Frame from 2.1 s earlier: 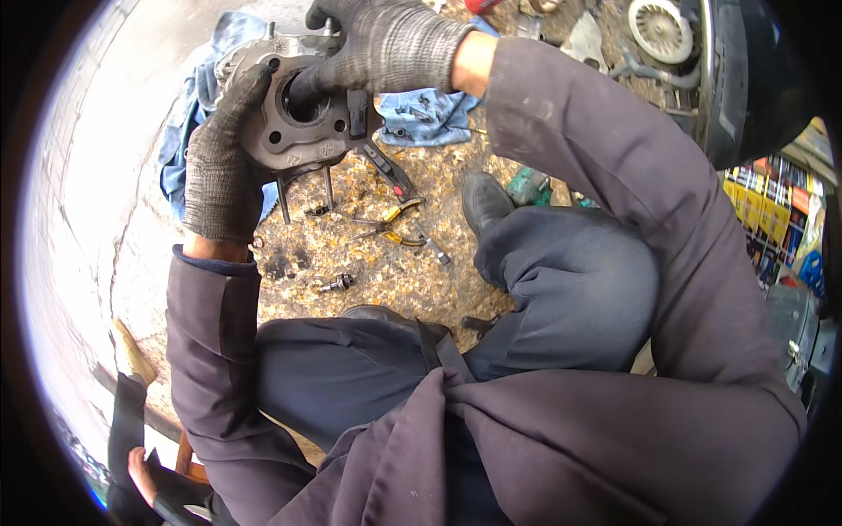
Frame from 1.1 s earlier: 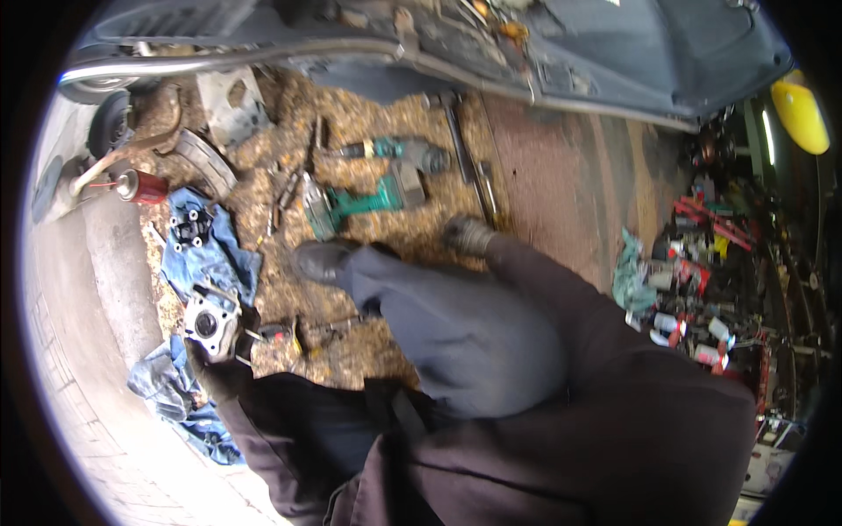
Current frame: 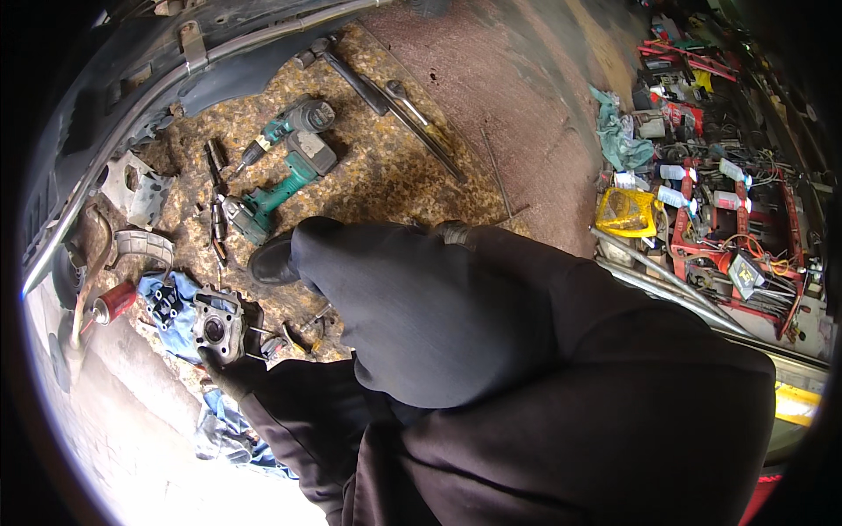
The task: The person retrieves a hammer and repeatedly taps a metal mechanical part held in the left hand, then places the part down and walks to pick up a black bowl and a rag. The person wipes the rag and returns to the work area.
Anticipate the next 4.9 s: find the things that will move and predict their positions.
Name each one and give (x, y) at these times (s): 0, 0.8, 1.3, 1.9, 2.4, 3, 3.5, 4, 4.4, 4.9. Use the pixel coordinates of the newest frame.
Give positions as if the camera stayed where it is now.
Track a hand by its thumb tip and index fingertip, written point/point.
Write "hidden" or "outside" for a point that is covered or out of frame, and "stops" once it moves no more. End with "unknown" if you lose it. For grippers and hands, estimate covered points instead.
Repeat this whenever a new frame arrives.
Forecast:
metal engine cylinder head: (218, 327) (246, 267) (267, 251) (717, 397) (782, 190) (788, 185) (767, 205) (819, 224) (788, 215) (792, 187)
left hand: (192, 352)/(201, 326) (267, 263)/(278, 233) (279, 260)/(286, 224) unknown
right hand: (429, 249)/(433, 247) (475, 139)/(476, 132) (583, 130)/(579, 124) (817, 281)/(812, 283) unknown

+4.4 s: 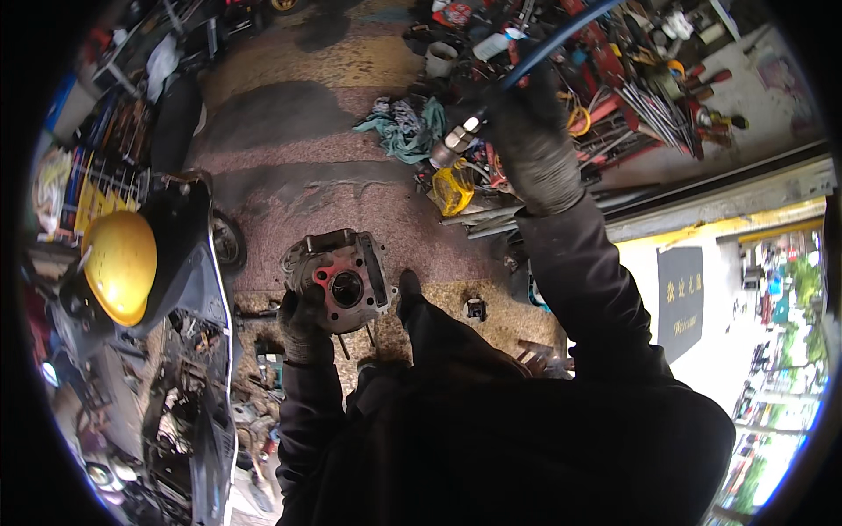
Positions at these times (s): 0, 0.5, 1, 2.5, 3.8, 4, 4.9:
metal engine cylinder head: (339, 280) (364, 188) (420, 113) (562, 94) (568, 59) (568, 59) hidden
blue air hose with metal coupler: (546, 49) (599, 46) outside (721, 286) (719, 190) (715, 196) (665, 59)
yellow air blow gun: hidden hidden hidden (650, 77) (650, 77) (659, 74) outside
left hand: (285, 295)/(309, 279) (338, 178)/(354, 173) (406, 88)/(407, 91) (558, 98)/(569, 95) (640, 62)/(640, 55) (643, 72)/(654, 69) outside
right hand: (492, 96)/(505, 56) (558, 112)/(559, 88) (626, 11)/outside (564, 157)/(566, 162) (581, 95)/(597, 98) (584, 91)/(601, 95) (570, 23)/(596, 26)

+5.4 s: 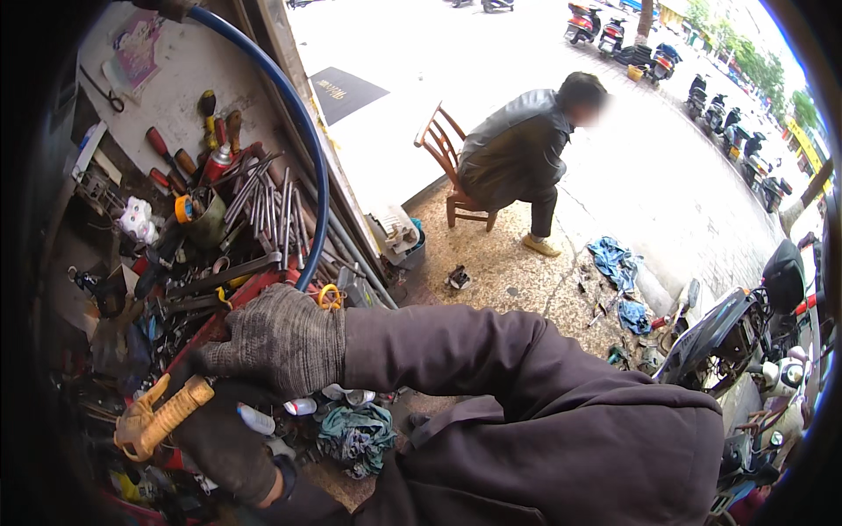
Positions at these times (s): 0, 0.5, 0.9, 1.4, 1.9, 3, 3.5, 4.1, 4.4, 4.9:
blue air hose with metal coupler: (305, 129) (289, 129) (292, 144) (290, 223) (279, 238) (243, 233) (256, 244) (229, 253) (242, 262) (237, 260)
yellow air blow gun: (160, 418) (196, 436) (203, 445) (200, 438) (184, 457) (190, 441) (195, 423) (186, 428) (194, 438) (190, 440)
left hand: (181, 413)/(161, 384) (149, 480)/(138, 453) (152, 491)/(142, 453) (153, 419)/(140, 426) (135, 452)/(143, 467) (133, 468)/(144, 453) (150, 455)/(133, 421) (136, 451)/(145, 438) (147, 453)/(158, 451) (146, 453)/(149, 440)
right hand: (246, 392)/(211, 366) (252, 393)/(232, 370) (265, 405)/(235, 373) (269, 401)/(219, 388) (256, 400)/(218, 384) (257, 391)/(213, 370) (248, 383)/(212, 350) (238, 401)/(176, 390) (234, 400)/(206, 390) (231, 407)/(186, 410)

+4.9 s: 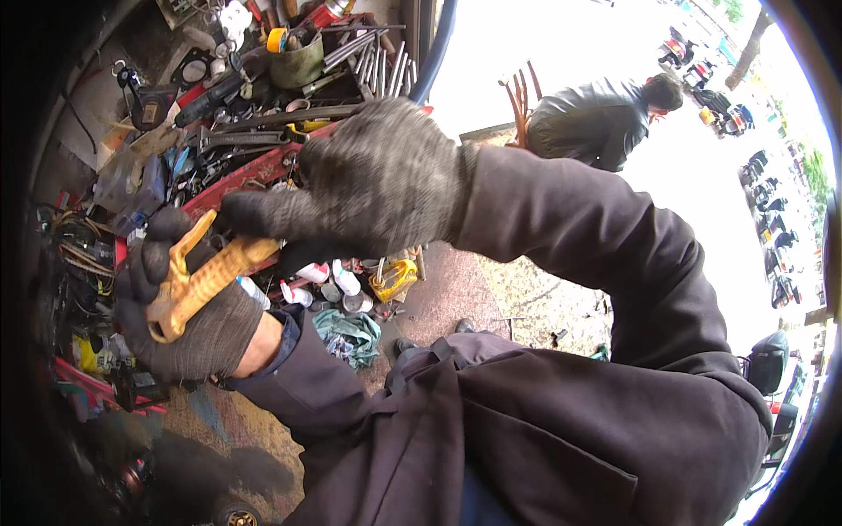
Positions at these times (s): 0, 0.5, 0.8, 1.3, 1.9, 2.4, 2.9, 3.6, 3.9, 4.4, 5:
blue air hose with metal coupler: (439, 50) (420, 54) (427, 40) (422, 19) outside outside outside (406, 9) (392, 8) outside outside
yellow air blow gun: (201, 283) (197, 290) (196, 275) (175, 308) (290, 215) (289, 230) (343, 243) (299, 323) (309, 337) (232, 386) (325, 224)
left hand: (129, 289)/(144, 266) (127, 305)/(131, 264) (120, 306)/(120, 258) (133, 300)/(101, 297) (311, 194)/(260, 126) (412, 152)/(347, 105) (492, 146)/(441, 81) (108, 360)/(142, 298) (73, 182)/(87, 257) (123, 210)/(79, 285) (283, 237)/(212, 177)
right hand: (305, 232)/(239, 218) (283, 232)/(260, 203) (295, 207)/(278, 170) (384, 170)/(372, 116) (333, 192)/(299, 101) (339, 219)/(309, 129) (392, 144)/(402, 107) (401, 120)/(404, 85) (391, 124)/(385, 76) (440, 206)/(415, 150) (394, 174)/(357, 132)

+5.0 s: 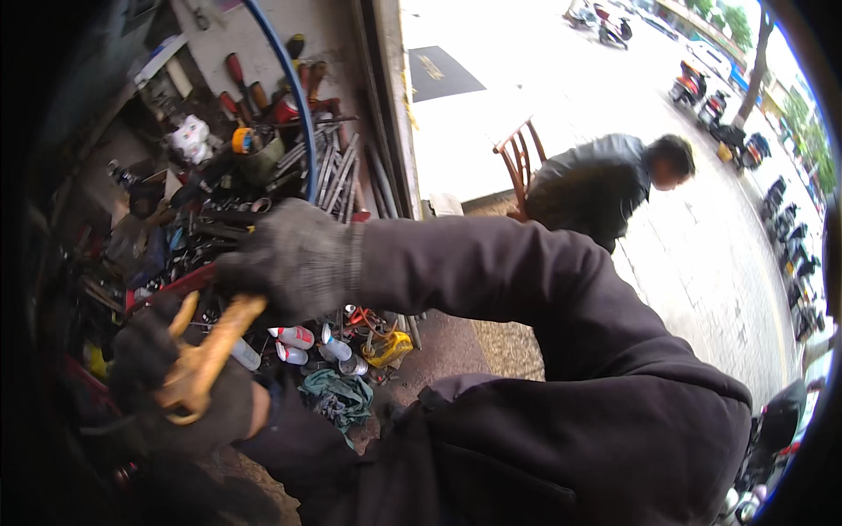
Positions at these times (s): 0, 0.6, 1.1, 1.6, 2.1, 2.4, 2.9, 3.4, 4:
metal engine cylinder head: (264, 288) (264, 288) (272, 282) (263, 289) (253, 321) (272, 300) (279, 292) (276, 292) (267, 307)
blue air hose with metal coupler: (296, 92) (364, 139) (384, 147) (384, 147) (295, 209) (307, 202) (291, 228) (298, 213) (302, 225)
yellow air blow gun: (210, 355) (330, 319) (336, 281) stops
left hand: (163, 378)/(136, 339) (326, 356)/(345, 361) (285, 293)/(266, 274) (262, 298)/(249, 278) (239, 333)/(233, 321) (264, 304)/(253, 292) (268, 292)/(262, 293) (268, 295)/(261, 294) (255, 308)/(246, 298)
right hand: (264, 317)/(234, 286) (320, 305)/(306, 300) (386, 379)/(386, 364) (353, 292)/(367, 274) (321, 308)/(323, 290) (330, 290)/(334, 274) (329, 305)/(343, 282) (318, 286)/(341, 281) (306, 281)/(324, 259)

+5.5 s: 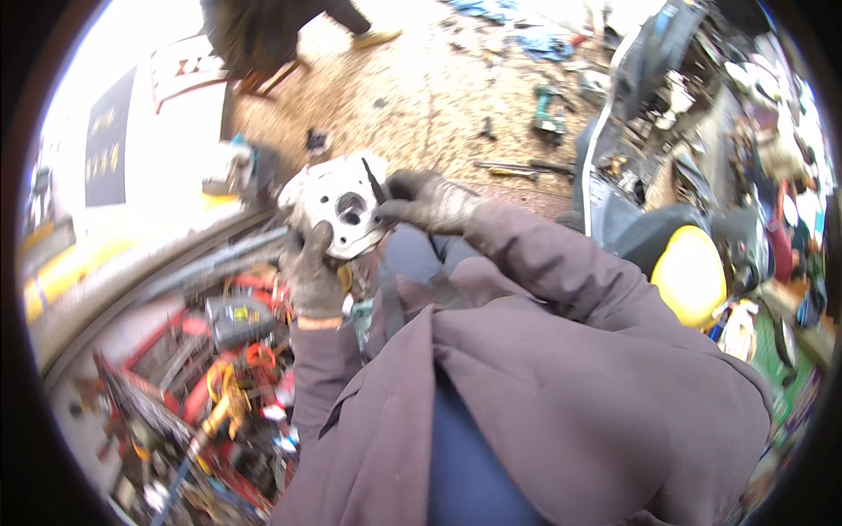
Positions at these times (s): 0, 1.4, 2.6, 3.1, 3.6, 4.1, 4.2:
metal engine cylinder head: (337, 206) (479, 42) (500, 6) (524, 24) (520, 53) (504, 60) (502, 61)
left hand: (322, 226)/(320, 208) (475, 34)/(463, 31) outside (527, 15)/(517, 13) (524, 44)/(513, 43) (503, 51)/(499, 52) (497, 51)/(498, 54)
right hand: (381, 214)/(388, 200) (517, 113)/(511, 121) (509, 137)/(504, 146) (540, 147)/(537, 157) (569, 178)/(568, 182) (610, 172)/(619, 176) (611, 176)/(617, 184)

